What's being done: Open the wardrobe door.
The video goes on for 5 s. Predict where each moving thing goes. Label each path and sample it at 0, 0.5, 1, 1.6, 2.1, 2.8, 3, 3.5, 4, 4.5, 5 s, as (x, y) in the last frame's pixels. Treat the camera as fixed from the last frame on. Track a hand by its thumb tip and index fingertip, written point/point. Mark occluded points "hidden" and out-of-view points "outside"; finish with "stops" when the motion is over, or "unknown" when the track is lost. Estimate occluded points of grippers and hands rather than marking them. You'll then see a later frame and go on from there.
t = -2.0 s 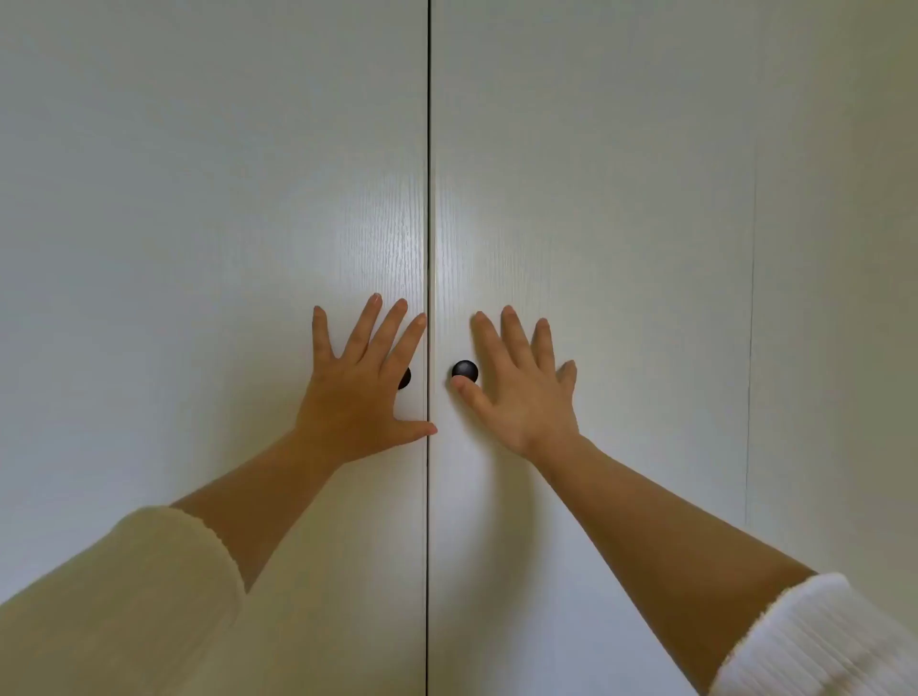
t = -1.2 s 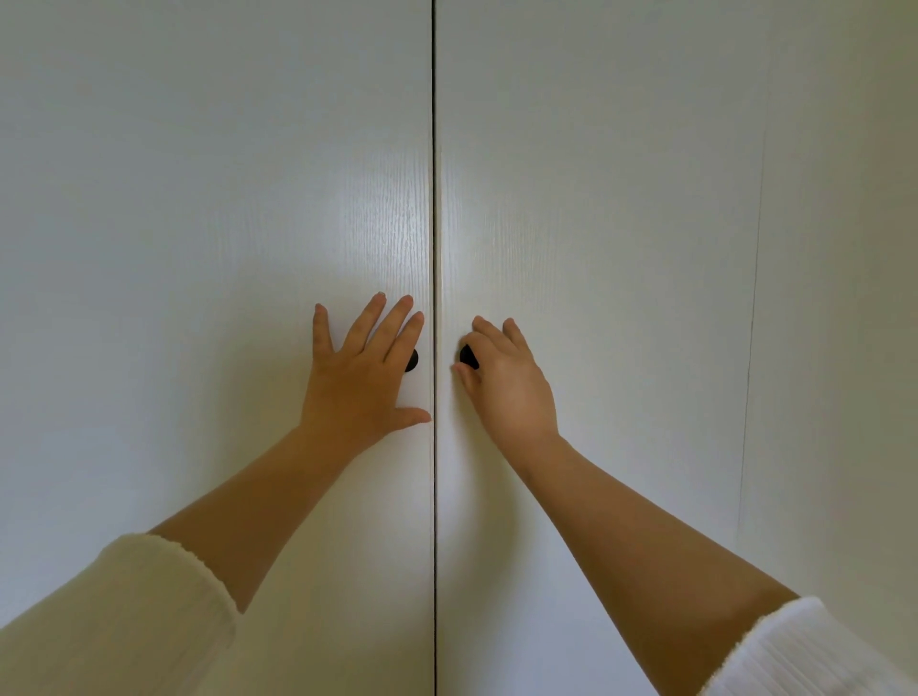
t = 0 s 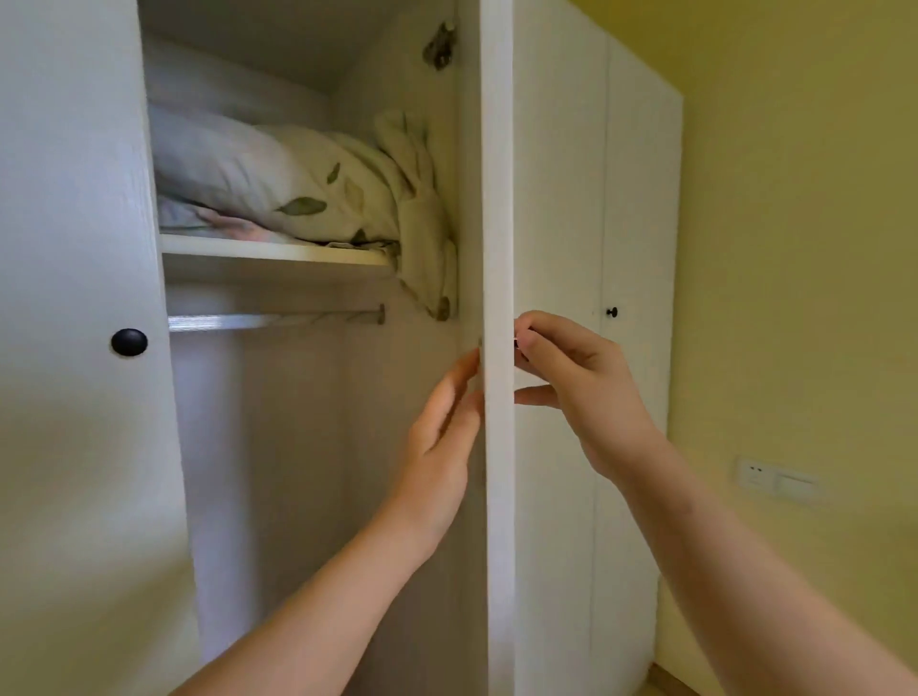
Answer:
white wardrobe door, right-hinged: (491, 352) (575, 354) (578, 356) (435, 127) stops
white wardrobe door, left-hinged: (79, 352) (79, 352) (79, 352) (79, 352) (79, 352) outside outside outside hidden hidden hidden
left hand: (490, 383)/(502, 341) (713, 436)/(649, 358) (754, 449)/(668, 360) (481, 366)/(481, 336) (136, 343)/(109, 309) (116, 338)/(129, 339) (98, 339)/(111, 341) outside unknown
right hand: (518, 328)/(492, 338) (703, 327)/(672, 328) (728, 324)/(690, 335) (578, 318)/(567, 280) (281, 353)/(266, 336) (213, 403)/(195, 389) (210, 397)/(191, 382) (23, 435)/outside unknown

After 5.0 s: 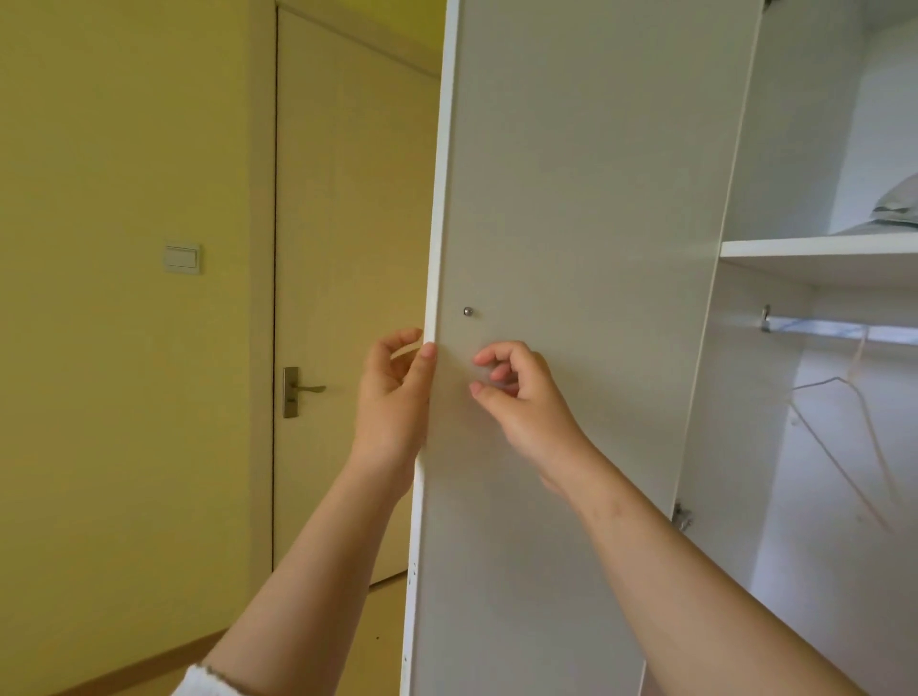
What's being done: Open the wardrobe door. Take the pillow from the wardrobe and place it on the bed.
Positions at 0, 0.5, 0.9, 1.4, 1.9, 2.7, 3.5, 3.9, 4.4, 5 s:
white wardrobe door, left-hinged: (567, 344) (602, 334) stops
floral pillow with many green leaves: (901, 198) (901, 198) (901, 198) (901, 198) outside outside outside outside outside outside
left hand: (429, 339)/(429, 328) (604, 340)/(612, 318) outside outside outside outside outside outside outside outside
right hand: (467, 378)/(473, 361) (626, 352)/(628, 330) outside outside outside outside outside unknown

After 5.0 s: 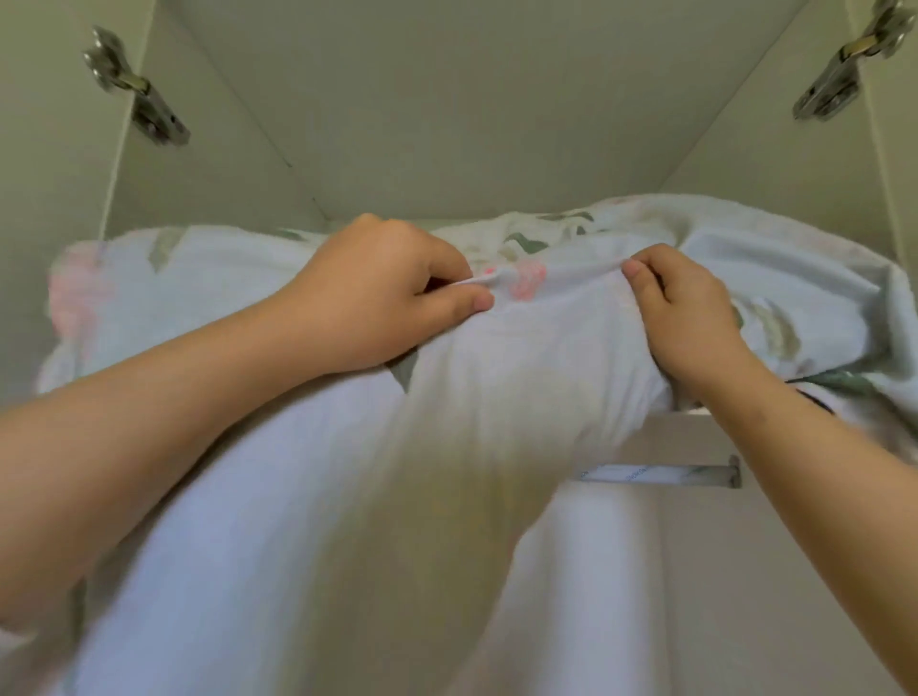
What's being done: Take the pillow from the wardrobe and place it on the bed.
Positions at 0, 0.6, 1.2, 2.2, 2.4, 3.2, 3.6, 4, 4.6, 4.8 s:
floral pillow with many green leaves: (466, 373) (508, 418) (494, 459) outside hidden hidden hidden hidden hidden hidden
left hand: (496, 283)/(446, 306) (486, 328)/(415, 307) (407, 366)/(406, 392) outside unknown
right hand: (631, 257)/(618, 278) (571, 348)/(619, 300) (651, 398)/(651, 405) unknown

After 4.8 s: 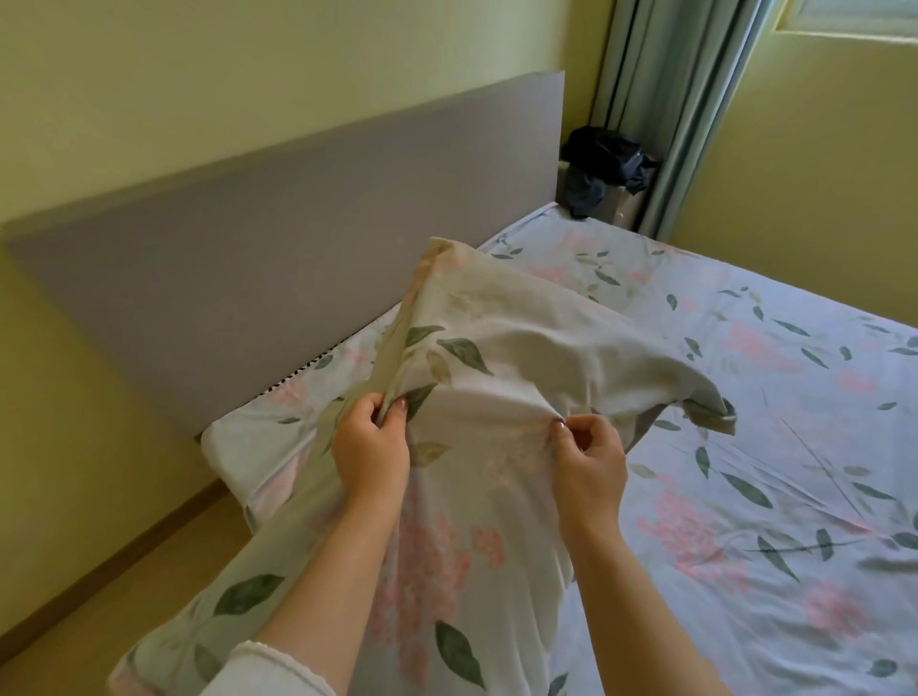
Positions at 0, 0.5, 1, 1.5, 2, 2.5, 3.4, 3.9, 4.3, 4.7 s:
floral pillow with many green leaves: (466, 474) (398, 398) (385, 360) (421, 342) (426, 368) (425, 378) (393, 385) (374, 388) (355, 386) (358, 398)
left hand: (393, 393)/(397, 408) (339, 312)/(333, 321) (338, 277)/(336, 284) (380, 258)/(377, 262) (361, 353)/(354, 342) (365, 356)/(355, 348) (300, 374)/(299, 389) (271, 392)/(251, 385) (249, 395)/(242, 391) (229, 409)/(224, 421)
right hand: (559, 418)/(557, 430) (449, 344)/(441, 346) (421, 318)/(414, 317) (456, 289)/(453, 291) (414, 375)/(443, 370) (424, 381)/(459, 396) (397, 408)/(413, 445) (350, 444)/(362, 467) (321, 463)/(332, 469) (319, 501)/(330, 513)

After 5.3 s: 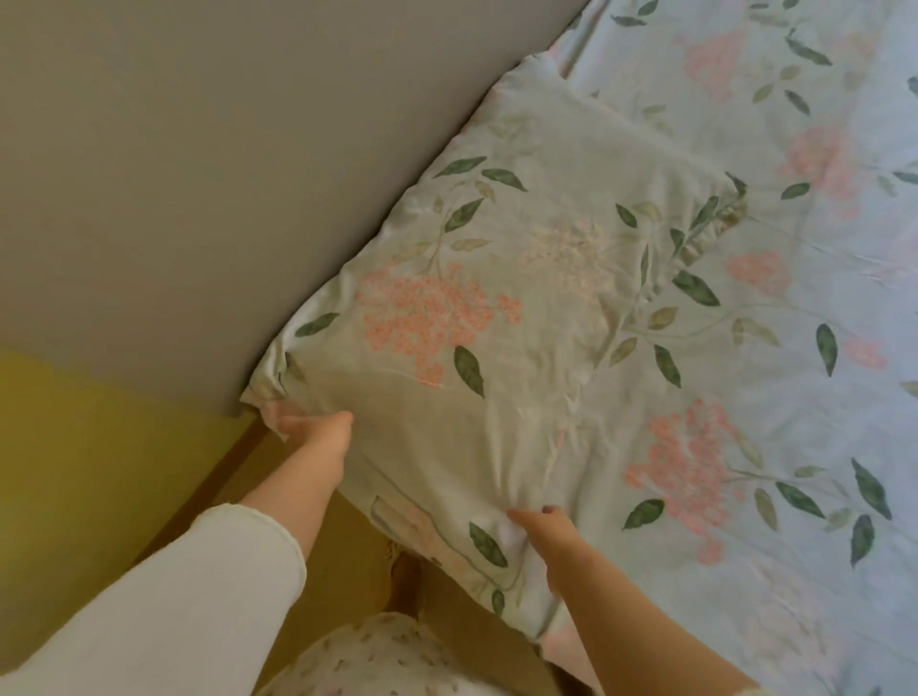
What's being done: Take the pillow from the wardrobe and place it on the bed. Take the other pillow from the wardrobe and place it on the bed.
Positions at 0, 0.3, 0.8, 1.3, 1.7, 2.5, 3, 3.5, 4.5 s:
floral pillow with many green leaves: (480, 309) (512, 292) (512, 292) (512, 292) (512, 292) (512, 292) (512, 292) hidden hidden
left hand: (348, 413)/(290, 417) (452, 479)/(420, 474) (545, 616)/(552, 616) outside outside unknown
right hand: (505, 505)/(531, 505) (560, 523)/(575, 504) (617, 631)/(612, 589) outside outside unknown

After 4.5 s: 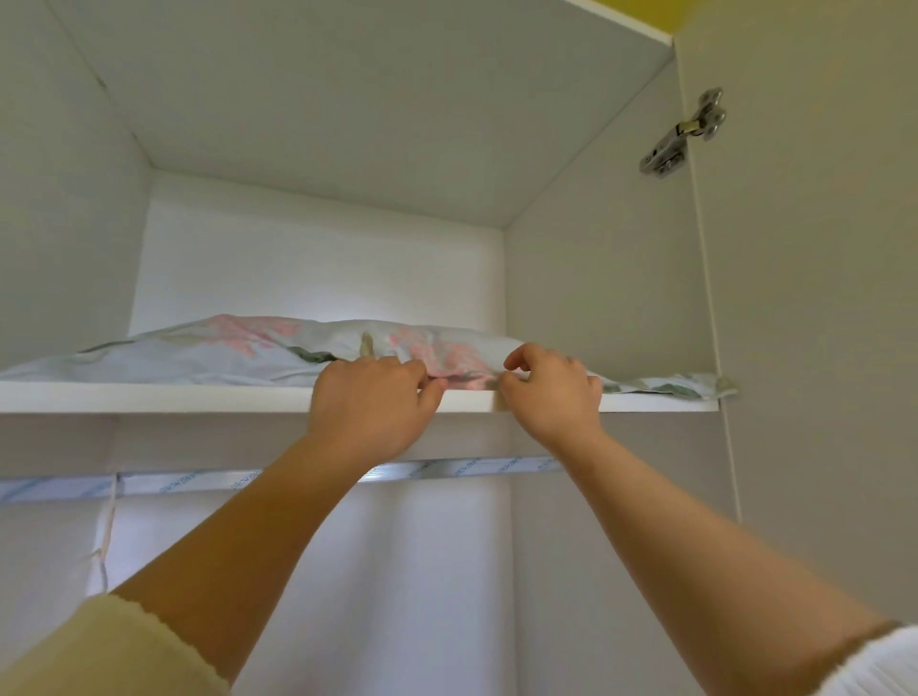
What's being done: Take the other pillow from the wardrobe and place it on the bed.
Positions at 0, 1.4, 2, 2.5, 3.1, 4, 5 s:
floral pillow with green border line: (359, 352) (521, 410) (471, 383) (344, 394) (221, 526) (235, 612) (227, 574)
left hand: (439, 363)/(417, 375) (276, 384)/(295, 366) (397, 381)/(416, 300) (224, 271)/(245, 225) (144, 541)/(217, 460) (210, 412)/(205, 441) (169, 447)/(56, 420)
right hand: (510, 367)/(505, 354) (554, 385)/(547, 310) (546, 376)/(502, 361) (426, 349)/(437, 281) (303, 336)/(322, 356) (402, 471)/(415, 499) (449, 448)/(523, 417)

